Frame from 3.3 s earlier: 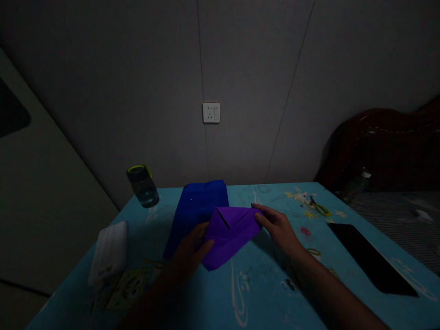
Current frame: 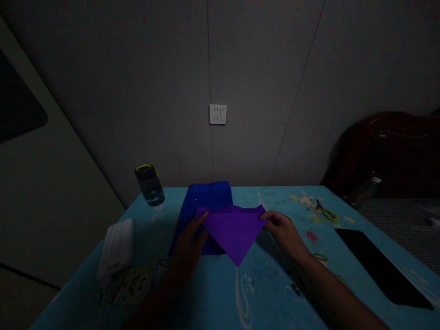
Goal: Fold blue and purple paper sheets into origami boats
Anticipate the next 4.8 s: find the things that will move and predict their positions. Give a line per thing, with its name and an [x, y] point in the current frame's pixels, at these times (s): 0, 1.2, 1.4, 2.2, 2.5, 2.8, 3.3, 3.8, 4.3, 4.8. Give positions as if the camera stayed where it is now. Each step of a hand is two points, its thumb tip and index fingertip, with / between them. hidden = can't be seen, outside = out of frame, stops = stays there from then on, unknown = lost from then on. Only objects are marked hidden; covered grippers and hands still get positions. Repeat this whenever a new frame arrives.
purple origami paper boat: [234, 231] [231, 220] [231, 221] [229, 214] [227, 213] [228, 208] [225, 212] [226, 214] [223, 221] [229, 234]
left hand: [206, 230]/[206, 213] [205, 228]/[206, 217] [206, 230]/[206, 221] [203, 224]/[194, 212] [203, 223]/[198, 221] [205, 228]/[202, 216] [203, 228]/[205, 219] [226, 245]/[234, 234] [213, 231]/[214, 228] [220, 240]/[223, 236]
right hand: [258, 221]/[259, 219] [263, 222]/[258, 220] [263, 222]/[259, 220] [260, 217]/[264, 199] [257, 218]/[259, 219] [259, 216]/[258, 210] [254, 224]/[252, 223] [239, 232]/[240, 235] [235, 240]/[235, 244] [245, 244]/[236, 236]

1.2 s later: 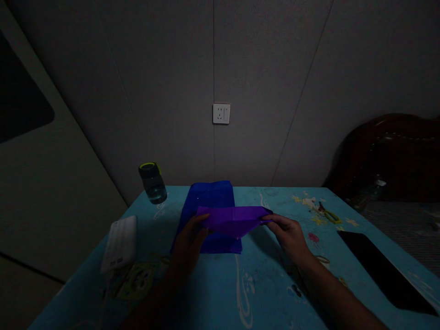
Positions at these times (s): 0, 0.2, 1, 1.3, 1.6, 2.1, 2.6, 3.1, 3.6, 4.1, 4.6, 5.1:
purple origami paper boat: [234, 220] [234, 220] [232, 213] [230, 212] [231, 208] [228, 212] [229, 214] [226, 221] [232, 234] [238, 236] [242, 244] [235, 231]
left hand: [207, 226]/[208, 216] [208, 228]/[209, 220] [206, 223]/[197, 211] [205, 222]/[201, 220] [207, 227]/[204, 215] [205, 227]/[208, 218] [228, 244]/[236, 233] [215, 230]/[217, 227] [222, 239]/[225, 236] [225, 240]/[232, 237] [230, 251]/[237, 234] [220, 236]/[220, 216]
right hand: [265, 223]/[260, 220] [266, 223]/[261, 221] [263, 217]/[267, 200] [259, 219]/[262, 219] [261, 216]/[261, 210] [257, 224]/[254, 223] [241, 232]/[243, 235] [237, 240]/[238, 243] [247, 244]/[238, 236] [249, 230]/[249, 228] [249, 229]/[251, 212] [243, 239]/[235, 234]

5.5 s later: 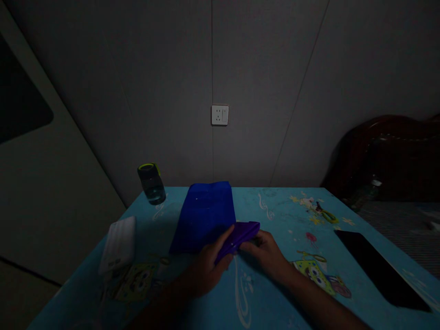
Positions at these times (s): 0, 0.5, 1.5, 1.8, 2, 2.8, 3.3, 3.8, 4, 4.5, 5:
purple origami paper boat: [236, 239] [236, 233] [229, 237] [224, 236] [228, 245] [232, 244] [236, 259] [235, 261] [235, 260] [230, 233] [231, 231]
left hand: [230, 254]/[231, 226] [229, 246]/[233, 236] [228, 246]/[225, 236] [223, 242]/[218, 223] [224, 246]/[224, 227] [230, 251]/[229, 229] [235, 258]/[232, 262] [232, 256]/[230, 241] [228, 252]/[226, 239] [209, 230]/[208, 225] [213, 233]/[217, 234]
right hand: [239, 244]/[237, 242] [241, 238]/[249, 246] [234, 247]/[243, 248] [250, 240]/[239, 243] [245, 250]/[236, 237] [241, 243]/[235, 230] [238, 247]/[247, 261] [237, 246]/[242, 258] [240, 240]/[245, 252] [258, 223]/[250, 222] [248, 236]/[248, 223]

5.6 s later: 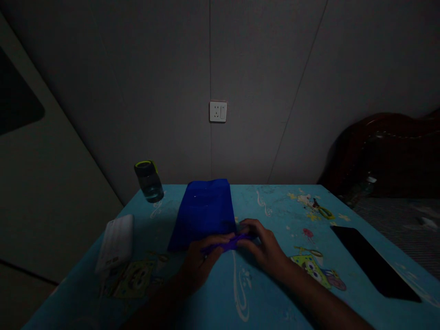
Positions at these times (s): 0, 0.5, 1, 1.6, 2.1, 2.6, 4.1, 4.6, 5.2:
purple origami paper boat: [230, 243] [226, 241] [219, 234] [221, 217] [230, 221] [242, 233] [242, 243] [242, 236] [243, 232]
left hand: [223, 246]/[230, 240] [221, 236]/[217, 245] [211, 224]/[209, 229] [225, 228]/[220, 223] unknown
right hand: [239, 241]/[238, 231] [236, 241]/[240, 249] [243, 238]/[241, 250] [244, 232]/[238, 246] [236, 253]/[246, 263] [246, 226]/[247, 242] [246, 236]/[235, 230] [245, 231]/[238, 228] [244, 233]/[238, 228]

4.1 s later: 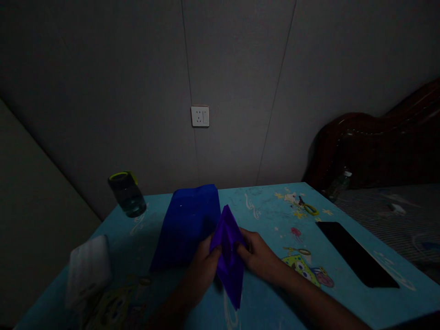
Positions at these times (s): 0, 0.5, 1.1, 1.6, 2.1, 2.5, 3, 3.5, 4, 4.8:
purple origami paper boat: [230, 252] [229, 245] [231, 240] [226, 229] [234, 236] [227, 246] [228, 246] [227, 246] [221, 239] [267, 193]
left hand: [223, 243]/[225, 231] [225, 245]/[229, 235] [225, 248]/[226, 237] [233, 259]/[234, 233] [236, 250]/[239, 239] [223, 236]/[228, 230] [224, 239]/[230, 233] [223, 240]/[228, 230] [213, 234]/[212, 222] [209, 225]/[214, 222]
right hand: [233, 245]/[221, 240] [232, 240]/[224, 237] [230, 241]/[225, 236] [229, 239]/[224, 233] [237, 230]/[239, 243] [231, 240]/[234, 251] [229, 240]/[226, 248] [231, 237]/[224, 239] [235, 236]/[233, 217] [270, 208]/[268, 210]

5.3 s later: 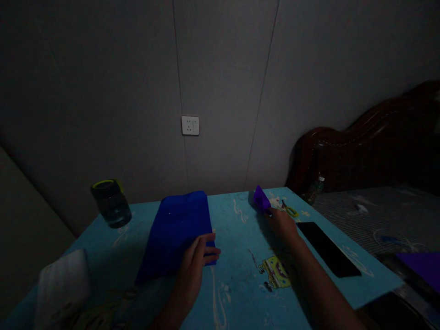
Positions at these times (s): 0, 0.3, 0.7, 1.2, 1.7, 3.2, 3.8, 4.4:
blue paper sheet: [178, 231] [178, 231] [178, 231] [178, 231] [179, 232] [207, 248] [208, 244] [202, 236]
left hand: [205, 234]/[215, 237] [206, 235]/[215, 239] [207, 235]/[215, 239] [182, 229]/[184, 226] [163, 231]/[161, 226] [180, 225]/[180, 216] [193, 237]/[191, 221] [189, 233]/[192, 220]
right hand: [267, 215]/[268, 212] [269, 216]/[270, 210] [274, 214]/[276, 212] [247, 216]/[245, 213] [208, 219]/[210, 216] [236, 218]/[235, 215] [240, 216]/[237, 218] [233, 219]/[232, 210]

